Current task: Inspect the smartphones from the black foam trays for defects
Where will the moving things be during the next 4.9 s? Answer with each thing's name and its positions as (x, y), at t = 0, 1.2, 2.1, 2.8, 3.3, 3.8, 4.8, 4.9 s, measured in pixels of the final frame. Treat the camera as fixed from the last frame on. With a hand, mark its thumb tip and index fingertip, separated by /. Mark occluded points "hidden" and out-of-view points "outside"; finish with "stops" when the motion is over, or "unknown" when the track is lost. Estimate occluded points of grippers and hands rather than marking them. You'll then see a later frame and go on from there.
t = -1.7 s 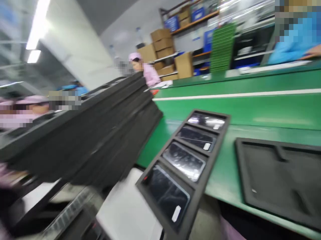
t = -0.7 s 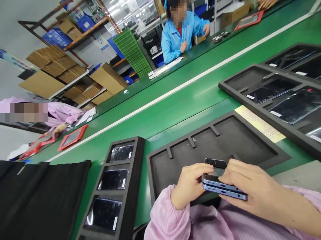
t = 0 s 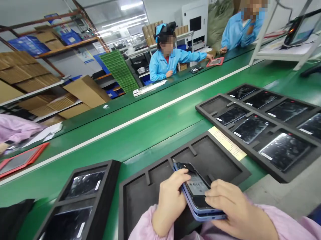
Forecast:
blue smartphone: (196, 187) (186, 177) (185, 176) (193, 181) (197, 218) (186, 220) (187, 209) (187, 207)
blue smartphone: (198, 208) (196, 177) (195, 177) (211, 184) (186, 208) (185, 209) (183, 211) (183, 212)
clear screen film with label: hidden hidden hidden (193, 181) (197, 218) (186, 200) (171, 177) (172, 177)
left hand: (182, 183)/(192, 179) (183, 162)/(179, 154) (188, 170)/(180, 152) (191, 178)/(181, 163) (208, 227)/(208, 215) (186, 219)/(200, 205) (180, 180)/(191, 176) (181, 179)/(192, 175)
right hand: (207, 209)/(205, 207) (182, 159)/(178, 154) (186, 168)/(178, 153) (190, 159)/(191, 145) (202, 186)/(198, 192) unknown

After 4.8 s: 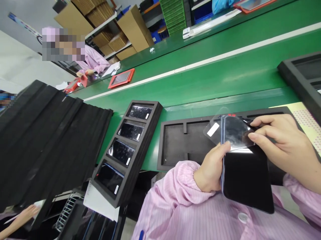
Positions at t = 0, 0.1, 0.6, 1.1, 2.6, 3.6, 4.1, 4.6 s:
blue smartphone: (244, 165) (244, 163) (245, 163) (244, 156) (232, 157) (316, 80) outside outside
blue smartphone: (223, 163) (223, 164) (225, 166) (227, 167) (245, 163) (231, 125) (229, 129) (227, 134)
clear screen film with label: (231, 131) (231, 132) (226, 131) (229, 126) (217, 144) (316, 75) outside outside
clear screen film with label: hidden hidden hidden hidden hidden (231, 125) (229, 129) (227, 134)
left hand: (234, 139)/(245, 142) (234, 138)/(245, 141) (226, 137)/(238, 143) (234, 136)/(239, 136) (213, 135)/(233, 147) (230, 126)/(236, 122) unknown
right hand: (250, 132)/(253, 142) (251, 131)/(253, 140) (241, 127)/(253, 140) (243, 125)/(248, 134) (241, 130)/(243, 133) unknown

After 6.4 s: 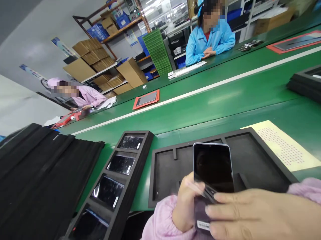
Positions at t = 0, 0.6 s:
blue smartphone: (214, 183) (216, 173)
clear screen film with label: (206, 203) (202, 147)
left hand: (206, 182)/(206, 184) (206, 161)/(208, 163)
right hand: outside/(222, 238) (208, 147)/(219, 153)

